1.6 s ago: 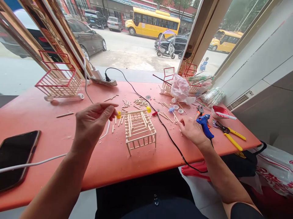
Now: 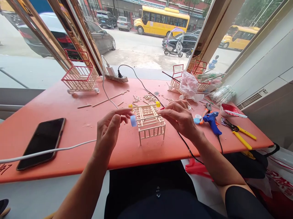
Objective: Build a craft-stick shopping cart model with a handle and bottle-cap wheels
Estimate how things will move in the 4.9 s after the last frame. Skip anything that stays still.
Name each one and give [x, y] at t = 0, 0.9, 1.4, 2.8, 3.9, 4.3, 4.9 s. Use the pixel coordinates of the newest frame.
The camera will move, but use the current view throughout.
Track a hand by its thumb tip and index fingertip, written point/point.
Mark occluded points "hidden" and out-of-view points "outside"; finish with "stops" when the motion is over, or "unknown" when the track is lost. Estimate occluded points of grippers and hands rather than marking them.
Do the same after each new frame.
stick axle with blue and white bottle caps: [146, 118] [148, 114] [148, 114] [181, 117] [184, 121] stops
left hand: [122, 114]/[131, 111] [143, 125]/[139, 114] [143, 123]/[141, 118] [143, 132]/[143, 121] [147, 134]/[148, 123] [136, 124]/[139, 116] [139, 120]/[139, 115]
right hand: [162, 114]/[158, 114] [164, 112]/[159, 111] [162, 112]/[158, 112] [188, 122]/[186, 123] [165, 129]/[164, 129] [170, 121]/[168, 122] [167, 108]/[162, 109]

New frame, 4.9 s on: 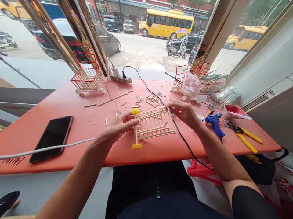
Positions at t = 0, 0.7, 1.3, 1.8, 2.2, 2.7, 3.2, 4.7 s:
wooden stick cart model with yellow wheels: [154, 123] [155, 125] [156, 109] [156, 113] [156, 117] [153, 120] [153, 119] [156, 116]
left hand: [141, 120]/[142, 115] [142, 122]/[138, 121] [143, 125]/[141, 120] [147, 123]/[145, 118] [147, 123]/[145, 118] [144, 125]/[142, 117] [140, 132]/[138, 124] [152, 134]/[146, 119]
right hand: [168, 109]/[164, 109] [175, 119]/[173, 121] [173, 107]/[169, 99] [174, 121]/[167, 117] [175, 131]/[166, 129] [175, 137]/[166, 139] [170, 132]/[169, 132] [160, 132]/[160, 134]

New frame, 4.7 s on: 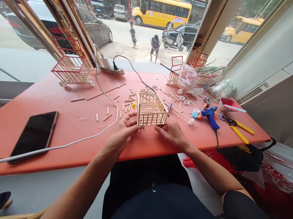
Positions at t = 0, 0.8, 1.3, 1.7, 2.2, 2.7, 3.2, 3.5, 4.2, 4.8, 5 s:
wooden stick cart model with yellow wheels: [151, 110] [150, 103] [150, 102] [151, 103] [150, 105] [150, 105] [150, 106] [151, 106] [149, 107] stops
stick axle with blue and white bottle caps: [181, 114] [183, 116] [148, 122] [149, 122] [150, 123] [150, 124] [150, 125] [150, 125] [148, 126] stops
left hand: [147, 128]/[140, 114] [144, 118]/[139, 108] [139, 111]/[142, 110] [142, 113]/[144, 110] [146, 123]/[143, 110] [146, 123]/[143, 111] [146, 122]/[143, 111] [147, 123]/[143, 112] [145, 126]/[137, 111] [140, 128]/[136, 110] [140, 128]/[137, 112]
right hand: [156, 127]/[156, 128] [185, 118]/[185, 119] [158, 122]/[154, 122] [159, 121]/[156, 122] [159, 122]/[158, 123] [159, 124]/[158, 124] [158, 124]/[158, 127] [158, 124]/[158, 127] [156, 125]/[157, 128] stops

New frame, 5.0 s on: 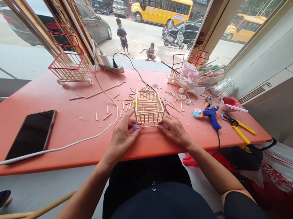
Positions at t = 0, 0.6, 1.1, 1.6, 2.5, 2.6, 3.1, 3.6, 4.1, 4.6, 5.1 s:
wooden stick cart model with yellow wheels: [149, 108] [149, 108] [148, 108] [149, 108] [149, 108] [149, 108] [150, 108] [142, 101] [143, 96] [136, 111] [140, 109]
stick axle with blue and white bottle caps: [149, 127] [149, 125] [149, 125] [149, 124] [150, 126] [150, 126] [150, 126] [153, 123] [175, 97] [164, 95] [169, 86]
left hand: [141, 128]/[137, 111] [139, 127]/[136, 112] [140, 127]/[134, 111] [140, 126]/[133, 110] [135, 122]/[134, 109] [135, 121]/[136, 109] [139, 116]/[140, 116] [131, 97]/[131, 97] [133, 111]/[133, 108] [148, 126]/[143, 124] [153, 118]/[152, 115]
right hand: [158, 126]/[160, 128] [158, 125]/[160, 127] [157, 126]/[159, 125] [158, 123]/[160, 120] [164, 117]/[163, 115] [163, 118]/[164, 116] [162, 127]/[161, 122] [165, 125]/[164, 121] [180, 113]/[173, 113] [172, 110]/[166, 111] [175, 105]/[169, 104]

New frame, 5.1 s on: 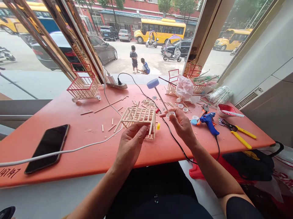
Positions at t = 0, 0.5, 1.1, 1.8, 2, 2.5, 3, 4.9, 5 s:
wooden stick cart model with yellow wheels: [139, 120] [145, 120] [145, 124] [145, 122] [145, 123] [145, 122] [145, 123] [143, 126] [143, 126]
stick axle with blue and white bottle caps: [162, 99] [158, 101] [148, 98] [143, 108] [145, 109] [143, 108] [156, 99] [166, 112] [166, 112]
left hand: [149, 127]/[149, 124] [158, 132]/[159, 121] [114, 121]/[115, 121] [141, 109]/[141, 111] [144, 109]/[142, 111] [142, 108]/[143, 112] [141, 109]/[142, 112] [141, 113]/[139, 113] [141, 114]/[138, 113]
right hand: [169, 114]/[165, 114] [166, 113]/[163, 114] [162, 101]/[160, 101] [157, 109]/[155, 109] [158, 109]/[157, 108] [157, 105]/[155, 104] [166, 99]/[165, 102] unknown

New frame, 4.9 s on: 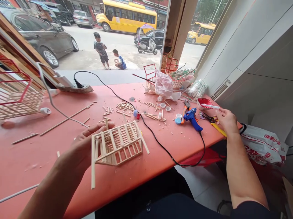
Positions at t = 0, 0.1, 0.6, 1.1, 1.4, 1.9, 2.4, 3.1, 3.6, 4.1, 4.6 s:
blue hot glue gun: [192, 117] [192, 117] [191, 116] [196, 110] [153, 100] [127, 102] [127, 94] [134, 102] [126, 102] [125, 102] [124, 103]
left hand: [113, 127]/[111, 125] [113, 127]/[111, 125] [114, 127]/[112, 126] [110, 125]/[116, 126] [107, 126]/[114, 125] [107, 126]/[111, 126] [92, 128]/[114, 123] [100, 131]/[111, 129] [100, 128]/[112, 127] stops

